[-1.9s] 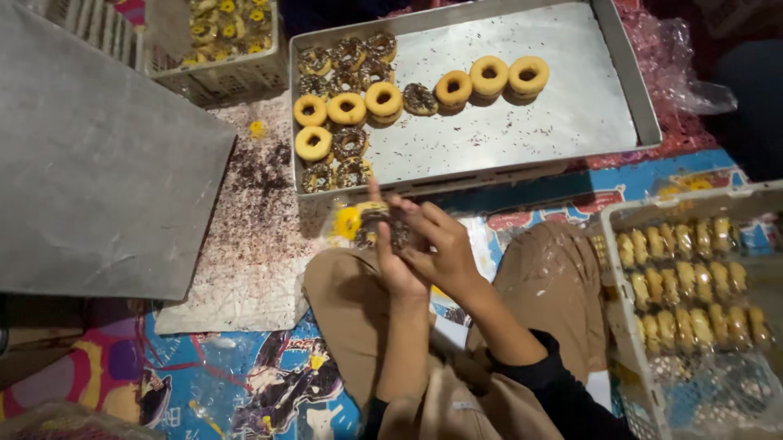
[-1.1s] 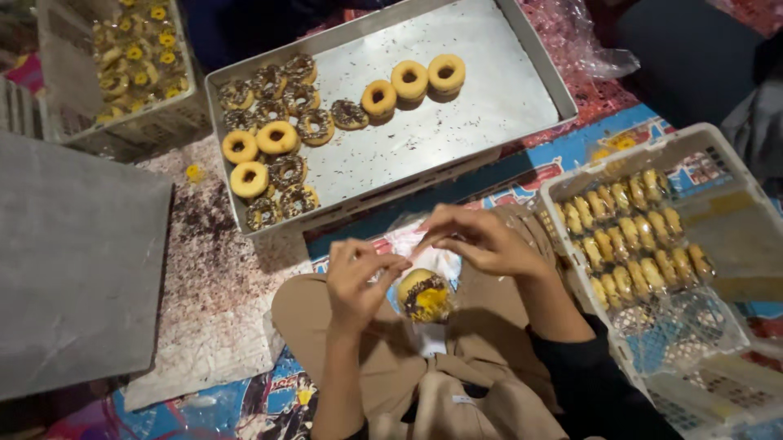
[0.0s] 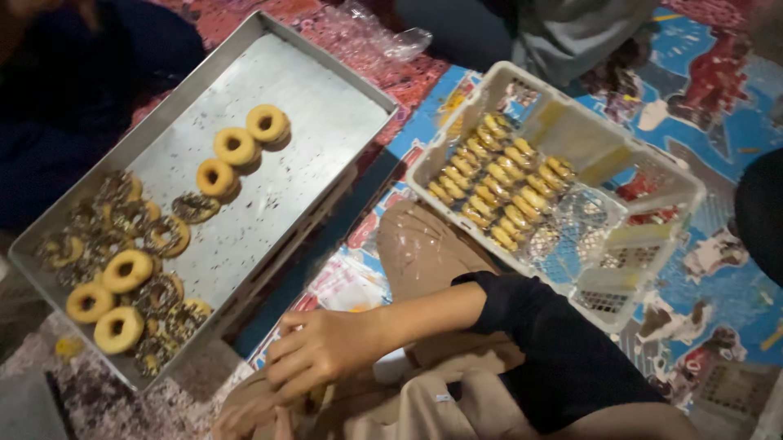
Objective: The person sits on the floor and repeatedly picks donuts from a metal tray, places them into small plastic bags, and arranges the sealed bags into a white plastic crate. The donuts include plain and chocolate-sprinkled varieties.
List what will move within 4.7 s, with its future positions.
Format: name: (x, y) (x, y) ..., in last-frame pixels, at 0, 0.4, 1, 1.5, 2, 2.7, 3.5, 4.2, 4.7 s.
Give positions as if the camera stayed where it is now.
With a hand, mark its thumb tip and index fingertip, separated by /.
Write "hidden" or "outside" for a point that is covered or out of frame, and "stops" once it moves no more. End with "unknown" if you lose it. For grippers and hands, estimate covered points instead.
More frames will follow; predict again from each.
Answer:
chocolate sprinkle donut: (293, 404) (276, 419) (296, 359) (284, 323) stops
chocolate sprinkle donut: (186, 320) (186, 320) (186, 320) (186, 320) (186, 320) (224, 356) (354, 384) (272, 439) (305, 395)
clear bag with yellow logo: (296, 406) (279, 421) (295, 361) (284, 325) stops
clear bag with yellow logo: hidden hidden hidden hidden (289, 292) (196, 397) (361, 375) (274, 430) (309, 397)
left hand: (260, 380)/(254, 376) (221, 426)/(222, 419) (288, 379)/(290, 393) (349, 319)/(334, 314) (314, 352)/(284, 343) (160, 423)/(164, 379) (307, 361)/(295, 362) (213, 427)/(218, 401) (291, 419)/(292, 425)
right hand: (306, 401)/(286, 398) (336, 328)/(308, 322) (350, 321)/(354, 314) (354, 301)/(357, 302) (306, 352)/(284, 322) (256, 352)/(242, 327) (328, 334)/(313, 326) (360, 314)/(327, 299) (353, 350)/(357, 355)

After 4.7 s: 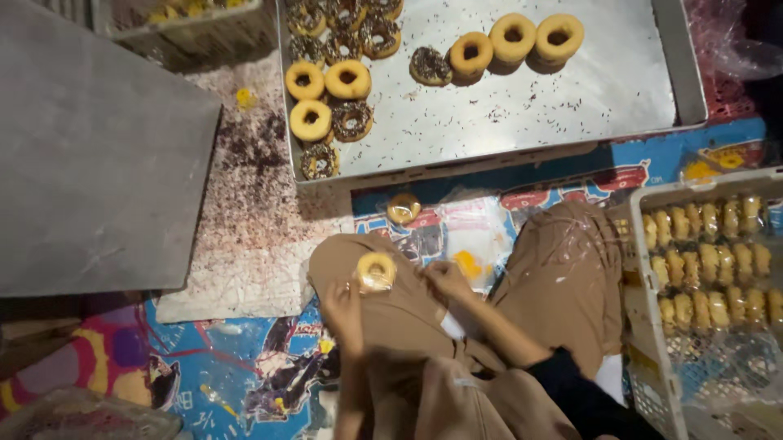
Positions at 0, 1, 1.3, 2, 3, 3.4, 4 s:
chocolate sprinkle donut: (376, 270) (400, 225) (407, 212) stops
donut with golden underside: (471, 53) (471, 53) (460, 44) (392, 207) (450, 282) (455, 287) (374, 275)
clear bag with yellow logo: (376, 274) (400, 227) (407, 214) stops
clear bag with yellow logo: hidden (397, 173) (334, 198) (366, 196) (452, 288) (456, 291) (374, 278)
left hand: (358, 278)/(353, 282) (374, 173)/(394, 163) (310, 196)/(321, 190) (377, 201)/(360, 167) (443, 318)/(447, 295) (431, 307)/(433, 292) (356, 280)/(348, 282)
right hand: (428, 270)/(427, 276) (426, 228)/(403, 194) (458, 43)/(476, 23) (418, 239)/(411, 205) (494, 299)/(488, 287) (460, 299)/(453, 292) (398, 274)/(398, 281)

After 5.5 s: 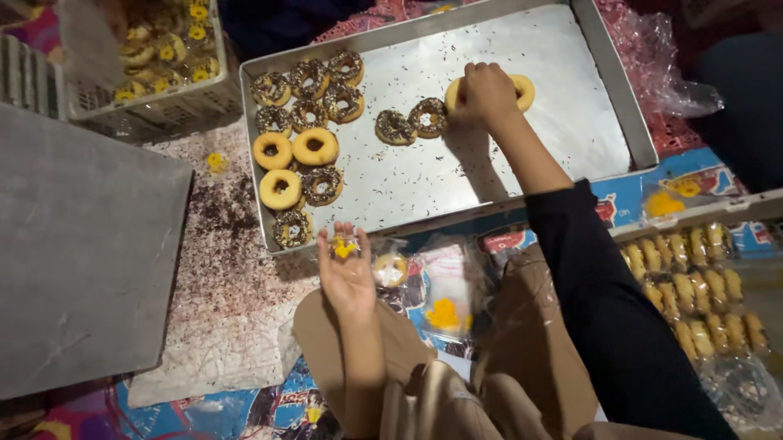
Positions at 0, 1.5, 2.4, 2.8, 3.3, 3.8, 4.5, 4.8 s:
donut with golden underside: (390, 269) (390, 269) (390, 269) (451, 302) (568, 367) hidden hidden hidden
donut with golden underside: (464, 97) outside (361, 366) (396, 279) (639, 362) hidden hidden hidden
clear bag with yellow logo: (345, 248) (457, 371) (364, 343) (398, 273) (560, 349) hidden hidden hidden
left hand: (319, 242)/(325, 234) (457, 393)/(451, 393) (344, 348)/(318, 343) (397, 269)/(373, 257) (567, 417)/(557, 341) (461, 327)/(451, 304) (478, 293)/(481, 293) (404, 227)/(401, 216)
right hand: (454, 104)/(470, 76) (483, 400)/(475, 380) (383, 338)/(381, 338) (398, 276)/(412, 278) (538, 393)/(558, 341) (714, 386)/(741, 382) (478, 316)/(473, 301) (455, 285)/(444, 261)

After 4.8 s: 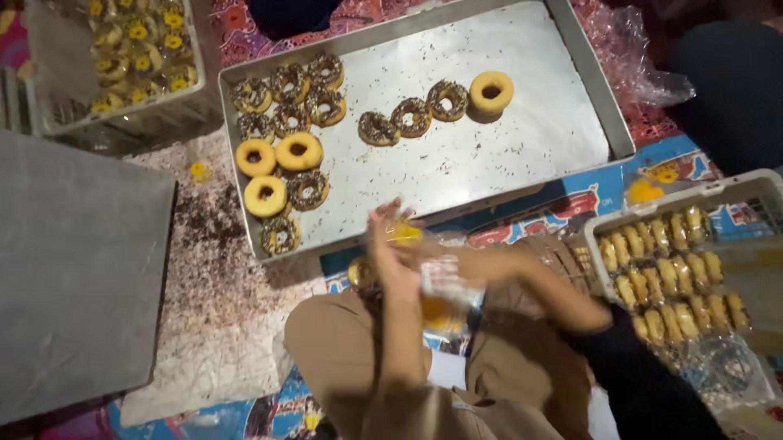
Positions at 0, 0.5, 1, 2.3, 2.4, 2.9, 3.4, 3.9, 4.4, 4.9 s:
donut with golden underside: (492, 90) (446, 216) (398, 256) (450, 383) (455, 394) (445, 407) (358, 348) (368, 275) (370, 268) hidden
clear bag with yellow logo: (407, 236) (352, 214) (343, 272) (446, 404) (457, 418) (449, 421) (358, 351) (368, 275) (370, 269) hidden
clear bag with yellow logo: hidden hidden hidden hidden hidden hidden hidden hidden (466, 258) (336, 236)
left hand: (378, 222)/(376, 211) (327, 207)/(336, 190) (325, 257)/(316, 231) (364, 310)/(361, 270) (404, 312)/(426, 300) (423, 398)/(424, 383) (343, 348)/(337, 359) (356, 270)/(352, 264) (488, 302)/(480, 274) (307, 236)/(320, 227)
right hand: (434, 277)/(422, 253) (453, 229)/(495, 162) (412, 279)/(437, 245) (420, 329)/(401, 291) (445, 341)/(419, 297) (453, 318)/(450, 301) (378, 336)/(377, 350) (436, 299)/(439, 285) (460, 293)/(463, 263) (485, 127)/(516, 60)

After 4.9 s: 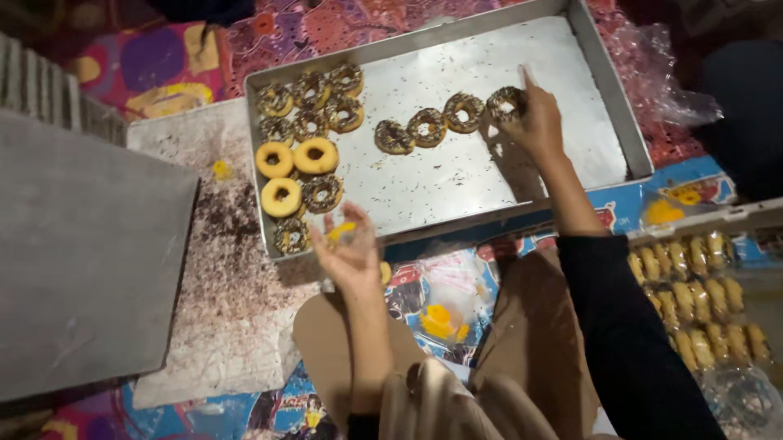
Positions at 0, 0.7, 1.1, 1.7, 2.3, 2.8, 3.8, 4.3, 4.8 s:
chocolate sprinkle donut: (507, 106) (421, 330) outside (369, 366) (384, 285) (668, 305) hidden hidden hidden
chocolate sprinkle donut: (462, 112) (462, 112) (462, 112) (462, 112) (462, 112) (462, 112) (462, 112) (462, 112) (442, 193)
clear bag with yellow logo: (343, 231) (384, 283) (447, 345) (374, 328) (387, 280) (642, 303) hidden hidden hidden
clear bag with yellow logo: hidden hidden hidden hidden hidden hidden hidden (396, 265) (330, 239)
left hand: (314, 230)/(328, 221) (392, 276)/(367, 255) (428, 351)/(422, 346) (351, 292)/(354, 289) (376, 263)/(365, 260) (518, 334)/(519, 302) (434, 305)/(418, 290) (370, 257)/(370, 239) (301, 233)/(318, 217)
right hand: (495, 131)/(527, 66) (417, 297)/(424, 247) (463, 346)/(447, 319) (399, 312)/(391, 282) (387, 273)/(400, 280) (607, 333)/(650, 309) (443, 299)/(446, 298) (417, 315)/(397, 266) (446, 219)/(484, 136)

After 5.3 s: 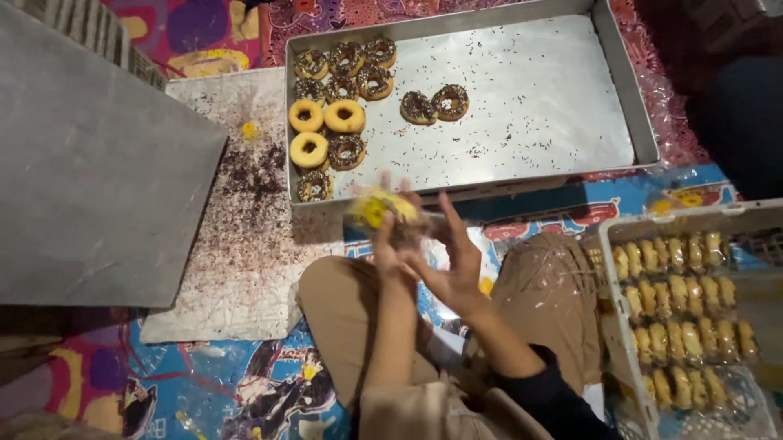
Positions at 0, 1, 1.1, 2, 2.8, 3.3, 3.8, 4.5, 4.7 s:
chocolate sprinkle donut: (396, 218) (381, 287) (380, 279) (398, 238) (398, 238) (398, 238) (398, 238) hidden hidden
chocolate sprinkle donut: (450, 103) (450, 103) (450, 103) (450, 103) (450, 103) (450, 103) (443, 100) (395, 232) (362, 233)
clear bag with yellow logo: (374, 211) (381, 289) (380, 280) (398, 239) (398, 239) (398, 239) (398, 239) hidden hidden
clear bag with yellow logo: hidden hidden hidden hidden hidden (486, 284) (325, 215) (368, 220) (332, 222)
left hand: (394, 215)/(378, 181) (355, 240)/(363, 242) (357, 241)/(359, 242) (449, 293)/(438, 283) (446, 254)/(432, 246) (490, 266)/(496, 261) (303, 204)/(313, 200) (340, 220)/(355, 196) (325, 234)/(333, 191)
right hand: (412, 230)/(446, 181) (439, 267)/(430, 230) (398, 257)/(396, 242) (451, 267)/(467, 267) (456, 267)/(455, 263) (501, 295)/(486, 269) (433, 132)/(444, 79) (404, 258)/(437, 205) (384, 256)/(406, 198)

